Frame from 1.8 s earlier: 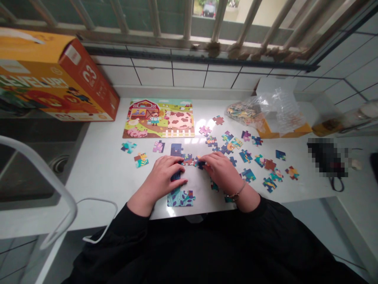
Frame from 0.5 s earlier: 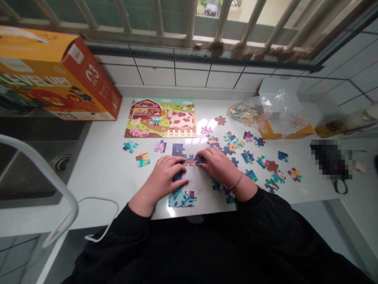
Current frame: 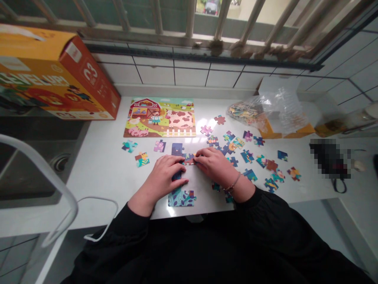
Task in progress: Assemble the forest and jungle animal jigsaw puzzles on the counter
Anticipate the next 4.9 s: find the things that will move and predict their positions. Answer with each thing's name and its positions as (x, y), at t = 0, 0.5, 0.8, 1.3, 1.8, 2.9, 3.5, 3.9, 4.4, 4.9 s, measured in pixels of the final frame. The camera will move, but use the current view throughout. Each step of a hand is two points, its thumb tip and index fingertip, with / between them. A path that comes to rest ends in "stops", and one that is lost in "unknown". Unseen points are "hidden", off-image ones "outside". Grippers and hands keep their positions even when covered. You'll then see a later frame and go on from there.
blue puzzle piece with orange stripes: hidden (212, 163) (212, 166) (201, 170) stops
brown tree-trunk puzzle piece: (271, 165) (271, 165) (271, 165) (271, 165) (271, 165) (272, 165) (274, 165) (274, 165) (237, 164) (205, 186)
left hand: (187, 180)/(185, 172) (180, 171)/(183, 167) (179, 170)/(181, 168) (178, 170)/(181, 168) (179, 170)/(182, 167) (184, 187)/(185, 170) (186, 183)/(183, 171) stops
right hand: (197, 163)/(193, 162) (216, 167)/(212, 159) (214, 168)/(212, 163) (204, 174)/(203, 169) (200, 176)/(200, 172) (264, 165)/(264, 156) (269, 163)/(268, 161) (268, 165)/(268, 165) (246, 173)/(240, 169) (214, 192)/(210, 194)

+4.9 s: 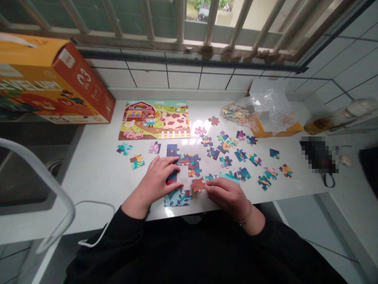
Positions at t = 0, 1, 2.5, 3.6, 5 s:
brown tree-trunk puzzle piece: (198, 185) (230, 158) stops
left hand: (181, 184)/(179, 172) (178, 178)/(179, 172) (172, 171)/(175, 168) (166, 170)/(174, 169) (172, 180)/(178, 170)
right hand: (208, 191)/(204, 193) (237, 164)/(236, 166) (187, 189)/(181, 186) (188, 187)/(181, 180) (189, 181)/(188, 173)

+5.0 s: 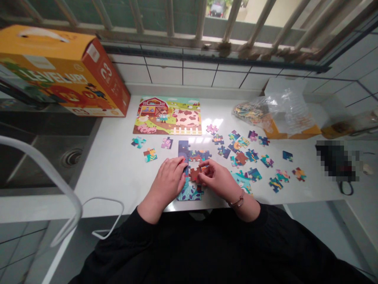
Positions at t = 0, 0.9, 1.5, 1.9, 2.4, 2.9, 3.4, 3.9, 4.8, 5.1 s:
brown puzzle piece with teal edge: (196, 174) (194, 175) (195, 179) (195, 177) (194, 167) (193, 167) (196, 166) (193, 166) (193, 166) (195, 164)
right hand: (200, 176)/(198, 168) (196, 179)/(198, 174) (197, 175)/(193, 174) (196, 173)/(191, 170) (198, 165)/(192, 160) (197, 167)/(192, 160) (199, 166)/(202, 167) (196, 165)/(200, 168) (198, 164)/(201, 168) (199, 164)/(201, 162)

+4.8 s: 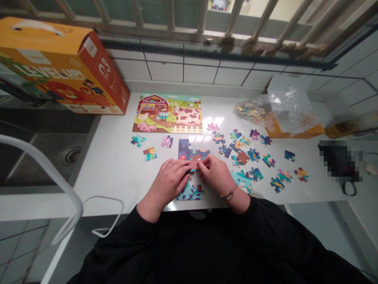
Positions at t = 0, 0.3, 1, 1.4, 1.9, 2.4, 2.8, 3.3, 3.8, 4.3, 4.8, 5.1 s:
brown tree-trunk puzzle piece: (242, 158) (242, 158) (242, 158) (242, 158) (242, 158) (242, 158) (242, 158) (242, 158) (244, 157) (245, 152) (199, 174) (196, 177)
left hand: (187, 175)/(193, 168) (186, 175)/(192, 169) (193, 166)/(191, 159) (193, 165)/(186, 159) (191, 172)/(190, 170) (192, 172)/(193, 168) (193, 172)/(194, 170) (193, 172)/(197, 165) (189, 172)/(192, 162) (186, 178)/(188, 163) (193, 181)/(200, 178) (193, 180)/(198, 177)
right hand: (198, 163)/(201, 167) (200, 163)/(202, 161) (198, 159)/(197, 157) (197, 162)/(198, 161) (199, 160)/(197, 159) (197, 172)/(198, 170) (199, 171)/(195, 169) (206, 169)/(203, 163) (241, 160)/(240, 155) (244, 156)/(241, 155) (205, 178)/(202, 178) (195, 187)/(195, 179)

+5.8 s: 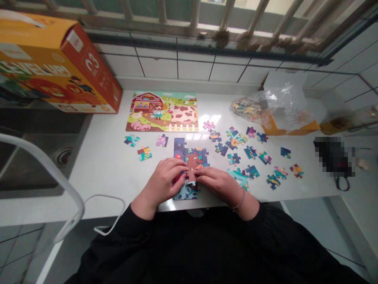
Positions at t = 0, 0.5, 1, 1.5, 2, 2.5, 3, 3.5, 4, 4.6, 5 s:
left hand: (183, 176)/(189, 172) (187, 176)/(189, 174) (187, 176)/(188, 173) (187, 175)/(188, 173) (188, 175)/(187, 176) (187, 176)/(188, 175) (188, 178)/(188, 175) (191, 187)/(196, 179) (190, 198)/(196, 187) (190, 199)/(195, 189) (190, 198)/(197, 186)
right hand: (200, 181)/(194, 182) (197, 184)/(190, 182) (196, 183)/(188, 180) (194, 184)/(189, 183) (194, 184)/(190, 180) (193, 185)/(189, 179) (227, 180)/(223, 174) (238, 195)/(234, 184) (222, 186)/(216, 175) (217, 185)/(211, 177) (217, 186)/(213, 180)

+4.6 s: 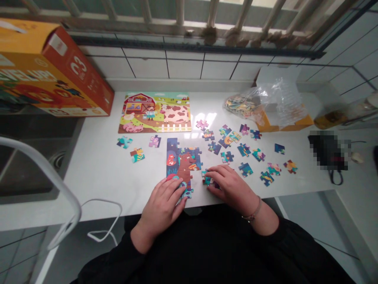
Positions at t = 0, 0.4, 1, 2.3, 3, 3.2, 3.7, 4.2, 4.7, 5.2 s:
orange and yellow puzzle piece: (290, 166) (290, 166) (290, 166) (290, 166) (285, 161) (232, 166) (197, 175) (196, 174) (194, 175) hidden
teal puzzle section with white rabbits: (218, 180) (221, 179) (231, 181) stops
right hand: (210, 184)/(204, 177) (210, 185)/(206, 180) (223, 168)/(218, 164) (280, 174)/(280, 168) (281, 166)/(284, 158) (238, 174)/(231, 166) (202, 183)/(195, 180) (201, 184)/(192, 177) (199, 186)/(190, 178) (197, 187)/(189, 178)

